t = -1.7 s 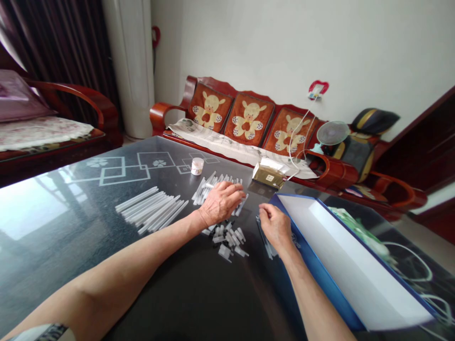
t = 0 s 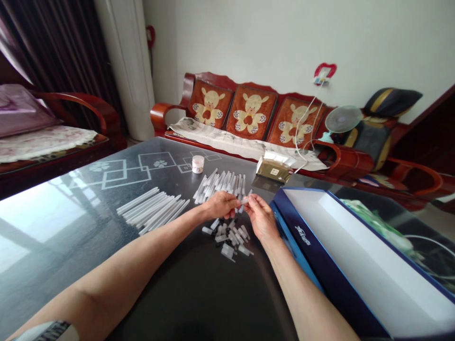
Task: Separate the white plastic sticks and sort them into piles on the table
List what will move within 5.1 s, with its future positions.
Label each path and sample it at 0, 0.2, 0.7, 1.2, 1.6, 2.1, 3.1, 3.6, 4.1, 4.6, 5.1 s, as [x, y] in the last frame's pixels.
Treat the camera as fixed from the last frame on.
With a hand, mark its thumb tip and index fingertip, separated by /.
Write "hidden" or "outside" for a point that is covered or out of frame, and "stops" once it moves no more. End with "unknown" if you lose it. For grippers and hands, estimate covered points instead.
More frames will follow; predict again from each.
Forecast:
white plastic pen barrel: [239, 202] [240, 201] [241, 202] [242, 204] [193, 179] [141, 195] hidden hidden hidden hidden hidden
white plastic pen barrel: hidden hidden hidden hidden hidden hidden hidden [247, 203] [269, 208] [258, 225] [250, 209]
left hand: [241, 202]/[238, 211] [242, 202]/[238, 212] [243, 205]/[237, 207] [242, 202]/[239, 211] [199, 182]/[197, 184] [157, 191]/[155, 194] [211, 195]/[209, 199] [213, 196]/[210, 202] [214, 198]/[211, 202] [216, 202]/[215, 205] [226, 205]/[226, 201]

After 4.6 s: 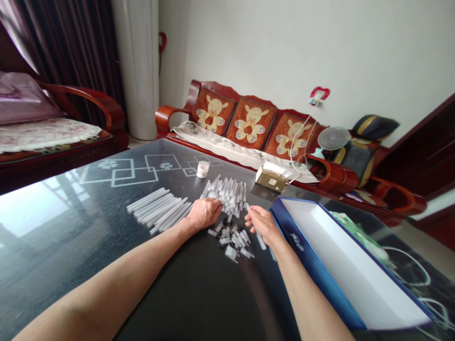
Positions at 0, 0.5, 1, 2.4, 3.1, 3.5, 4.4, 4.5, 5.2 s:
white plastic pen barrel: [257, 230] [253, 215] [236, 207] [232, 212] [230, 209] [228, 210] stops
left hand: [221, 207]/[219, 210] [232, 210]/[231, 206] [225, 211]/[234, 206] [240, 214]/[236, 213] [237, 211]/[233, 211] stops
right hand: [246, 211]/[245, 209] [251, 204]/[250, 199] [250, 205]/[249, 204] [246, 209]/[243, 219] [246, 209]/[242, 209] [242, 212]/[240, 210] [242, 212]/[239, 212] [242, 212]/[240, 210] [244, 209]/[240, 213]

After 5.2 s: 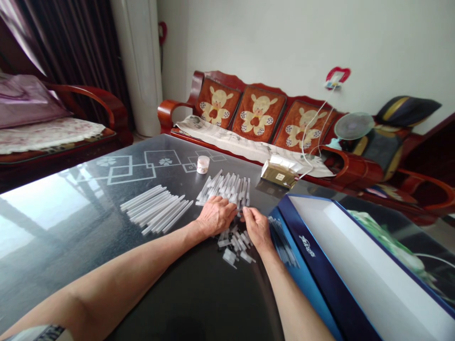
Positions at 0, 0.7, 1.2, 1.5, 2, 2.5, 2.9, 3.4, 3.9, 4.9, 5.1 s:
white plastic pen barrel: [226, 208] [222, 209] [221, 208] [213, 206] [214, 204] [213, 201] [217, 205] [226, 200] [226, 193] [239, 209] [239, 210]
thin pen refill: hidden hidden hidden [245, 211] [239, 209] [277, 234] [275, 240] hidden hidden hidden hidden
left hand: [237, 212]/[233, 211] [235, 210]/[231, 211] [235, 210]/[234, 210] [237, 210]/[231, 210] [237, 211]/[231, 210] [231, 208]/[234, 204] [235, 211]/[236, 208] [237, 209]/[237, 205] [229, 186]/[233, 186] [242, 211]/[238, 215] [243, 210]/[237, 220]
right hand: [246, 208]/[241, 212] [244, 210]/[242, 211] [244, 210]/[242, 211] [259, 207]/[258, 204] [242, 214]/[236, 208] [277, 223]/[272, 222] [271, 225]/[268, 221] [250, 208]/[251, 209] [235, 212]/[234, 210] [253, 205]/[251, 206] [254, 205]/[251, 206]

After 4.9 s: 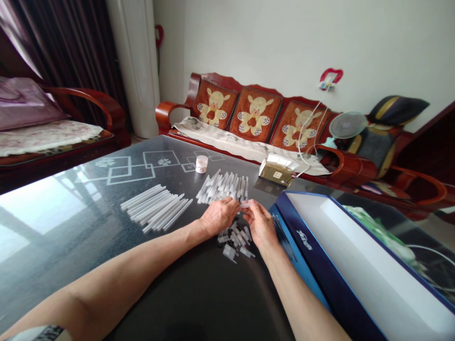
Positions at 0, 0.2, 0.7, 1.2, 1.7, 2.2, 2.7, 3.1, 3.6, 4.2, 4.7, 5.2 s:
white plastic pen barrel: [237, 206] [238, 207] [239, 207] [238, 208] [231, 204] [235, 208] [194, 185] [146, 193] hidden hidden hidden hidden
white plastic pen barrel: hidden hidden hidden hidden hidden hidden hidden hidden hidden [203, 184] [211, 175] [234, 201]
left hand: [240, 208]/[236, 211] [241, 207]/[236, 216] [240, 209]/[237, 213] [243, 207]/[238, 218] [235, 203]/[232, 211] [237, 208]/[237, 208] [201, 188]/[201, 190] [155, 191]/[154, 195] unknown
right hand: [251, 201]/[249, 202] [252, 201]/[249, 203] [250, 201]/[249, 204] [255, 200]/[254, 202] [242, 210]/[240, 208] [256, 202]/[248, 205] [254, 202]/[247, 206] [257, 202]/[248, 205] [259, 202]/[249, 205] [258, 202]/[249, 205] [258, 202]/[250, 203] [254, 202]/[249, 204]

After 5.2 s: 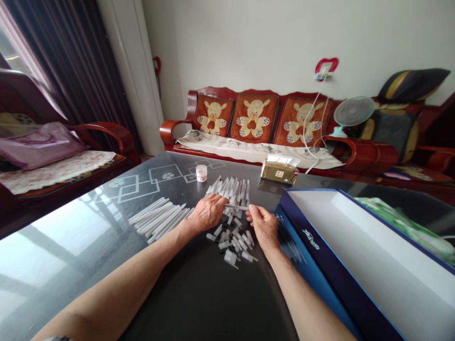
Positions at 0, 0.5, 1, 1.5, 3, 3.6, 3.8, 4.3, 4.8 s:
white plastic pen barrel: [232, 206] [223, 215] [220, 211] [219, 211] [219, 210] [218, 209] [218, 209] [212, 208] [212, 208]
left hand: [224, 207]/[228, 205] [237, 215]/[239, 213] [238, 213]/[235, 213] stops
right hand: [251, 205]/[248, 208] [245, 206]/[244, 217] [243, 208]/[240, 210] [242, 209]/[240, 212] [243, 209]/[240, 215] [242, 210]/[239, 210] [239, 211]/[238, 212] [255, 205]/[250, 209] [241, 213]/[237, 208]

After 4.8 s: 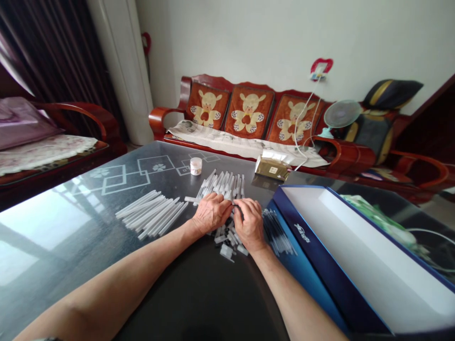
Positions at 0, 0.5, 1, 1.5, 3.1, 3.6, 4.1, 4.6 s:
white plastic pen barrel: [208, 202] [204, 196] [224, 199] [244, 202] [221, 205] [205, 187] [132, 192] [130, 194]
thin pen refill: [234, 205] [270, 227] hidden hidden hidden hidden hidden hidden
left hand: [232, 207]/[228, 207] [222, 200]/[228, 194] [236, 213]/[247, 212] [237, 210]/[248, 206] [230, 204]/[226, 205] [216, 193]/[213, 196] [153, 181]/[148, 179] [149, 184]/[147, 190]
right hand: [239, 208]/[234, 202] [270, 214]/[267, 215] [259, 205]/[254, 204] [258, 190]/[259, 196] [249, 205]/[244, 206] stops

